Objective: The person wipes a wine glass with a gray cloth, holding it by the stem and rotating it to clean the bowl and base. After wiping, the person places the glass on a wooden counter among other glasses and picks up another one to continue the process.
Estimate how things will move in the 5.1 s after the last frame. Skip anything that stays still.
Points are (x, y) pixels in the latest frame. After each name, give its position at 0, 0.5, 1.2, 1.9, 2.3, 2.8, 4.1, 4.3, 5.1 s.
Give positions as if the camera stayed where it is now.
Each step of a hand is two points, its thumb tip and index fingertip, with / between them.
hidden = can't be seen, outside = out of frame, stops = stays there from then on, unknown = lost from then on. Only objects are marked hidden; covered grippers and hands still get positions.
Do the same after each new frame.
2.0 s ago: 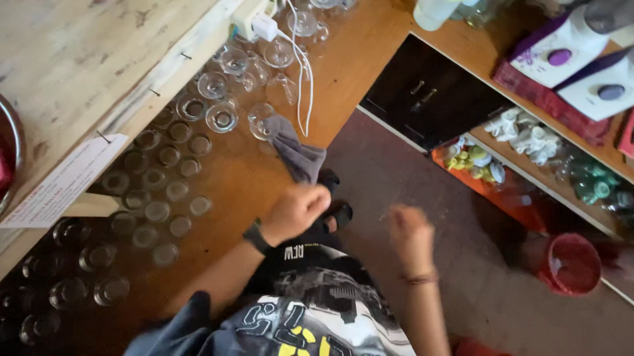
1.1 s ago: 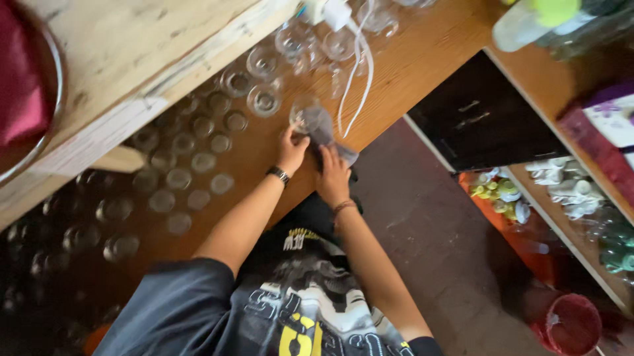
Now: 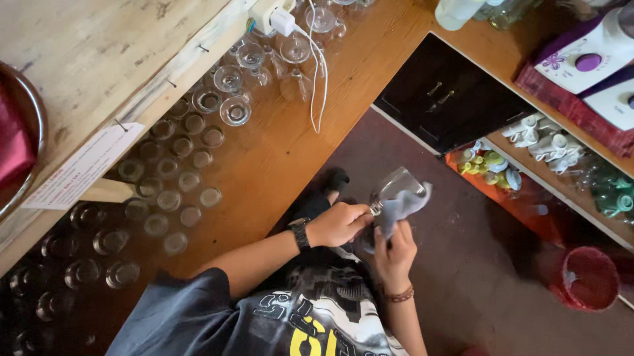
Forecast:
clear wine glass: (392, 195) (397, 212) (389, 219) (395, 211) stops
gray cloth: (398, 210) (405, 227) (409, 224) (406, 220) (410, 224) (412, 227) (416, 223) (413, 223) (403, 224)
left hand: (368, 219)/(364, 227) (366, 233)/(362, 235) (361, 237)/(352, 242) (364, 229)/(356, 232) (361, 228)/(360, 235) (360, 228)/(366, 234) (363, 235)/(364, 237) (365, 235)/(365, 234) (360, 236)/(359, 237)
right hand: (379, 230)/(382, 219) (394, 239)/(396, 229) (403, 241)/(407, 222) (391, 242)/(402, 212) (401, 238)/(417, 210) (400, 237)/(418, 211) (408, 235)/(421, 208) (405, 237)/(413, 211) (394, 243)/(397, 213)

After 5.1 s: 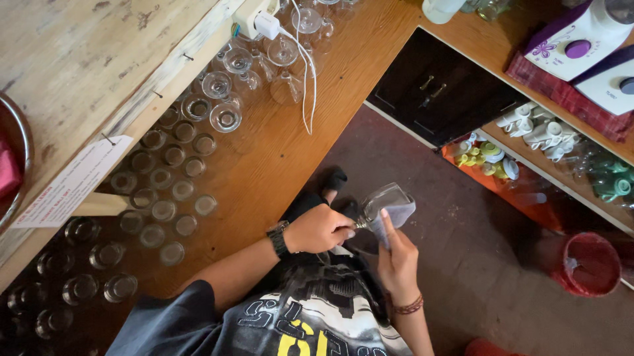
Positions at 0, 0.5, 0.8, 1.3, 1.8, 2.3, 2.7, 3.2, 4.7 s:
clear wine glass: (380, 210) (381, 211) (385, 211) (381, 207) (392, 206) (388, 209) (387, 207) (397, 221) (386, 229)
gray cloth: (392, 220) (394, 221) (398, 224) (398, 220) (383, 225) (408, 223) (416, 221) (385, 201) (377, 221)
left hand: (352, 233)/(351, 235) (353, 236)/(353, 237) (356, 234)/(351, 240) (352, 230)/(355, 233) (358, 231)/(364, 229) (360, 232)/(359, 236) (362, 230)/(359, 235) (368, 241)/(360, 247) (356, 217)/(361, 212)
right hand: (387, 239)/(388, 209) (393, 235)/(397, 206) (398, 235)/(403, 207) (400, 230)/(403, 202) (377, 240)/(373, 212) (406, 227)/(412, 206) (405, 227)/(406, 214) (411, 242)/(410, 211) (385, 249)/(397, 214)

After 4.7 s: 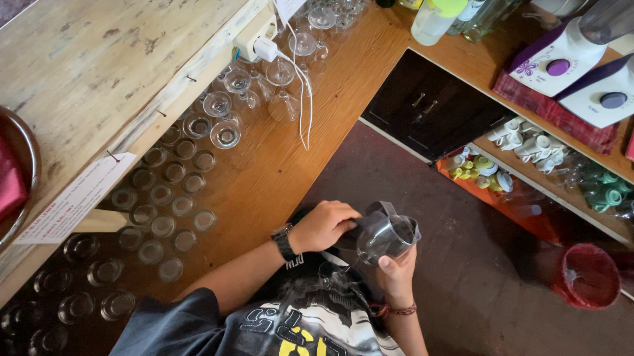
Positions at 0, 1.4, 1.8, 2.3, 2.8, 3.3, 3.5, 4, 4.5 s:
gray cloth: (374, 229) (364, 252) (362, 252) (364, 256) (367, 258) (367, 258) (368, 260) (367, 259) (378, 253)
left hand: (353, 226)/(358, 220) (352, 263)/(355, 247) (366, 270)/(365, 249) (365, 264)/(354, 255) (363, 264)/(359, 252) (368, 259)/(363, 251) (366, 258)/(364, 251) (369, 260)/(363, 251) (365, 261)/(359, 232)
right hand: (382, 256)/(394, 222) (387, 250)/(391, 222) (386, 248)/(389, 224) (394, 254)/(391, 228) (396, 254)/(391, 227) (397, 253)/(393, 227) (400, 258)/(393, 228) (400, 255)/(394, 229) (407, 249)/(402, 229)

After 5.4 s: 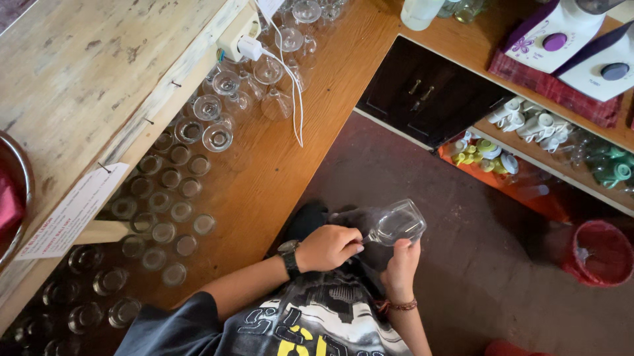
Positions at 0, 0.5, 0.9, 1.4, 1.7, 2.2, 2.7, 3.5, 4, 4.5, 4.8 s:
clear wine glass: (392, 224) (388, 214) (381, 209) (380, 207) (376, 200) (346, 178) (348, 177) (335, 185) (322, 189) (319, 188) (320, 199)
gray cloth: (374, 242) (385, 235) (404, 231) (404, 225) (393, 226) (363, 232) (361, 237) (365, 241) (364, 237) (364, 232) (365, 229)
left hand: (361, 247)/(357, 244) (363, 244)/(360, 243) (361, 240)/(357, 240) (360, 240)/(355, 240) (359, 237)/(355, 238) (352, 215)/(352, 220) (350, 215)/(353, 219) (350, 221)/(355, 224) (350, 219)/(354, 222) (350, 218)/(354, 217) (353, 222)/(354, 220)
right hand: (406, 239)/(402, 218) (422, 230)/(410, 218) (428, 232)/(421, 217) (411, 229)/(411, 214) (399, 231)/(398, 215) (380, 235)/(373, 216) (360, 250)/(358, 231) (365, 244)/(368, 245) (367, 235)/(363, 229) (374, 230)/(364, 223) (385, 229)/(366, 221)

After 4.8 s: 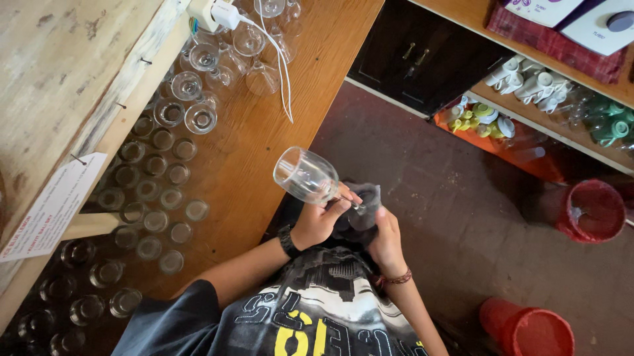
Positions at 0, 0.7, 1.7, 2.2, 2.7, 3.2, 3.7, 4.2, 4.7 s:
clear wine glass: (312, 181) (323, 194) (361, 172) (363, 182) (363, 180) (364, 176) (362, 169) (373, 178) (371, 178)
gray cloth: (361, 209) (366, 205) (400, 192) (384, 178) (386, 181) (385, 180) (381, 180) (385, 194) (387, 196)
left hand: (348, 202)/(349, 201) (349, 204)/(351, 200) (352, 209)/(351, 215) (358, 219)/(353, 225) (348, 221)/(352, 218) (348, 219)/(354, 216) (354, 210)/(353, 205) (359, 215)/(354, 207) (351, 210)/(354, 204)
right hand: (381, 208)/(361, 200) (368, 209)/(363, 205) (410, 199)/(403, 194) (374, 205)/(373, 202) (372, 204)/(373, 189) (375, 204)/(373, 188) (402, 198)/(399, 167) (400, 181)/(393, 173) (403, 181)/(395, 183)

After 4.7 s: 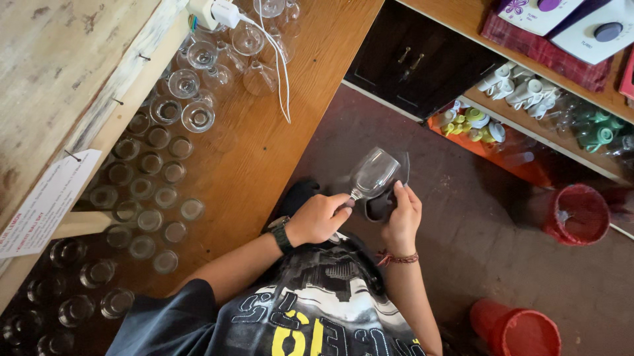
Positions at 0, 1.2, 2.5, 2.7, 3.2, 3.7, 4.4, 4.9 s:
clear wine glass: (369, 178) (362, 177) (366, 179) (366, 183) (371, 201) (368, 205) (366, 222) (372, 209)
gray cloth: (384, 197) (372, 183) (377, 174) (373, 172) (377, 184) (377, 185) (372, 220) (376, 201)
left hand: (349, 210)/(351, 204) (347, 217)/(352, 219) (354, 224)/(355, 230) (351, 229)/(355, 230) (353, 240)/(356, 241) (354, 242)/(358, 242) (352, 256)/(353, 256) (356, 251)/(349, 255)
right hand: (400, 182)/(392, 184) (369, 204)/(373, 185) (363, 210)/(362, 189) (358, 211)/(354, 193) (379, 197)/(374, 181) (375, 203)/(368, 189) (369, 209)/(365, 202) (368, 221)/(363, 210)

